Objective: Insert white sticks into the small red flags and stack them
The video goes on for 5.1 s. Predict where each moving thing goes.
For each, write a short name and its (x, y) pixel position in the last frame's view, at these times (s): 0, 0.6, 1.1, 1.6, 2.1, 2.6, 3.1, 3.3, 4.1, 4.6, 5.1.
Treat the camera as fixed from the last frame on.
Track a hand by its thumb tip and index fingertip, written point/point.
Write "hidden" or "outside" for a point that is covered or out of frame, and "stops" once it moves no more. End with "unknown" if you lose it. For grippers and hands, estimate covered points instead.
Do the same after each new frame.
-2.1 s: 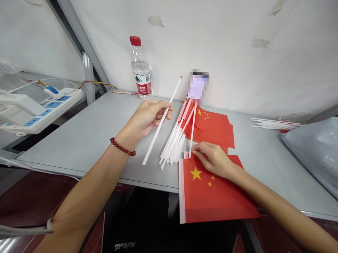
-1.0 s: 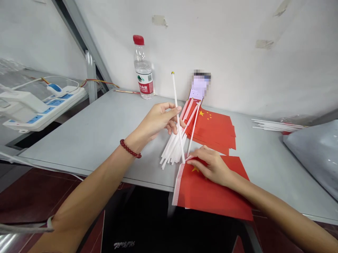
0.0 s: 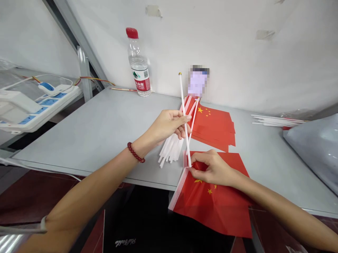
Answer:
white stick with gold tip: (185, 120) (186, 122) (185, 122) (184, 121) (182, 119) (181, 121) (181, 120) (181, 121) (178, 116) (181, 106) (182, 102)
small red flag: (212, 199) (213, 198) (213, 198) (216, 200) (219, 198) (219, 198) (219, 197) (221, 195) (222, 188) stops
left hand: (193, 117)/(188, 125) (193, 118)/(189, 126) (193, 119)/(188, 125) (192, 119)/(187, 126) (191, 117)/(186, 123) (189, 117)/(184, 124) (189, 117)/(185, 124) (189, 117)/(183, 124) (190, 114)/(180, 120) (197, 126)/(188, 125) (198, 128)/(191, 127)
right hand: (194, 170)/(193, 173) (195, 169)/(196, 173) (195, 168)/(194, 173) (192, 168)/(190, 173) (192, 164)/(190, 170) (191, 164)/(191, 170) (192, 162)/(193, 170) (193, 162)/(194, 168) (194, 159)/(195, 165) (195, 155)/(195, 162) (194, 155)/(195, 164)

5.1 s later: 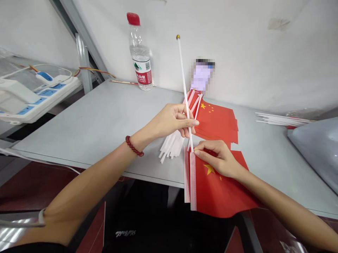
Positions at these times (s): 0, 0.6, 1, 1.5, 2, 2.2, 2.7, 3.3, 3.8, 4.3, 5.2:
white stick with gold tip: (185, 95) (187, 95) (188, 93) (189, 101) (190, 106) (191, 107) (192, 110) (191, 103) (188, 106) (188, 101) (189, 114)
left hand: (201, 123)/(193, 122) (204, 121)/(191, 122) (204, 125)/(196, 125) (205, 119)/(193, 123) (206, 122)/(193, 126) (206, 122)/(193, 126) (207, 125)/(195, 128) (206, 125)/(196, 128) (204, 122)/(193, 127) (204, 123)/(194, 127) (201, 135)/(198, 135)
right hand: (196, 152)/(197, 160) (196, 151)/(196, 159) (195, 153)/(196, 161) (195, 159)/(195, 162) (195, 159)/(196, 162) (196, 160)/(195, 162) (194, 160)/(196, 163) (194, 159)/(195, 161) (195, 155)/(195, 159) stops

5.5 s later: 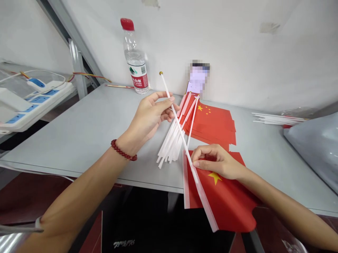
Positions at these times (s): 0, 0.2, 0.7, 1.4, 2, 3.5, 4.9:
white stick with gold tip: (181, 131) (193, 171) (194, 174) (204, 187) (195, 146) (191, 135) (191, 135)
small red flag: (228, 193) (224, 192) (230, 194) (234, 173) (234, 147) (221, 128) (221, 128)
pile of red flags on white sticks: (191, 129) (191, 129) (191, 129) (191, 129) (191, 129) (183, 130) (190, 131)
left hand: (177, 101)/(176, 101) (199, 140)/(193, 139) (190, 112)/(186, 99) (202, 140)/(208, 130) (204, 151)/(190, 162) (174, 131)/(173, 137) (181, 134)/(182, 140)
right hand: (194, 165)/(199, 169) (195, 159)/(198, 164) (195, 164)/(198, 169) (204, 136)/(203, 141) (238, 110)/(233, 116) (192, 145)/(189, 127) (194, 147)/(190, 130)

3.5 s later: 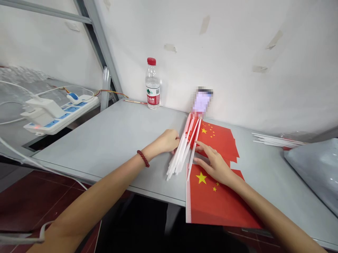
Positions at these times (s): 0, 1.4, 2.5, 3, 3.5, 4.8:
white stick with gold tip: hidden hidden (161, 146) (171, 132) (169, 98) (204, 120)
pile of red flags on white sticks: (189, 143) (195, 145) stops
left hand: (180, 144)/(179, 149) (187, 147)/(187, 152) (169, 137)/(169, 137) (175, 127)/(174, 128) (176, 107)/(172, 108) (202, 144)/(200, 147)
right hand: (197, 158)/(194, 141) (197, 160)/(194, 144) (197, 160)/(195, 144) (198, 161)/(194, 153) (191, 174)/(198, 167) (194, 164)/(195, 169)

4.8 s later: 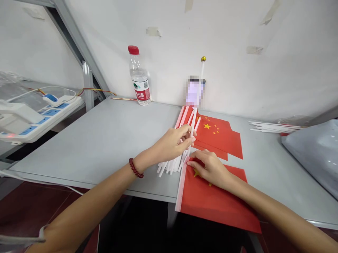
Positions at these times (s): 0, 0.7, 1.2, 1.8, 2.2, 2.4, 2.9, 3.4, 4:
white stick with gold tip: (196, 112) (182, 116) (183, 117) (184, 119) (186, 120) (186, 121) (185, 122) (188, 122) (177, 138)
small red flag: (217, 197) (215, 201) (215, 201) (215, 201) (216, 202) (216, 202) (217, 204) (220, 204) (228, 205)
left hand: (195, 139)/(194, 142) (192, 123)/(188, 128) (193, 125)/(190, 129) (194, 126)/(190, 130) (195, 128)/(191, 132) (195, 128)/(191, 132) (193, 130)/(189, 132) (197, 134)/(191, 139) (174, 116)/(168, 108)
right hand: (189, 161)/(191, 165) (189, 167)/(187, 170) (189, 168)/(187, 170) (190, 169)/(186, 171) (189, 170)/(187, 172) (189, 170)/(187, 172) (190, 170)/(187, 174) (191, 166)/(192, 174) (191, 174)/(195, 181)

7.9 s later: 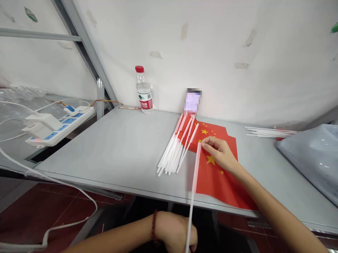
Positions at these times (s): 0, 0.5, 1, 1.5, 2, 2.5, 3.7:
white stick with gold tip: (193, 197) (197, 191) (177, 190) (187, 180) (180, 177) (166, 120) (162, 143)
small red flag: (222, 174) (222, 168) (209, 180) (209, 198) (201, 191) (213, 202) (218, 179)
left hand: outside (196, 155)/(189, 163) (194, 145)/(187, 151) (181, 125)/(179, 132) (192, 148)/(183, 157) (166, 118)/(164, 122) (166, 136)/(161, 139)
right hand: (203, 145)/(204, 150) (205, 138)/(207, 143) (192, 146)/(193, 153) (186, 165)/(190, 172) (188, 161)/(195, 169) (192, 172)/(199, 177) (197, 168)/(206, 163)

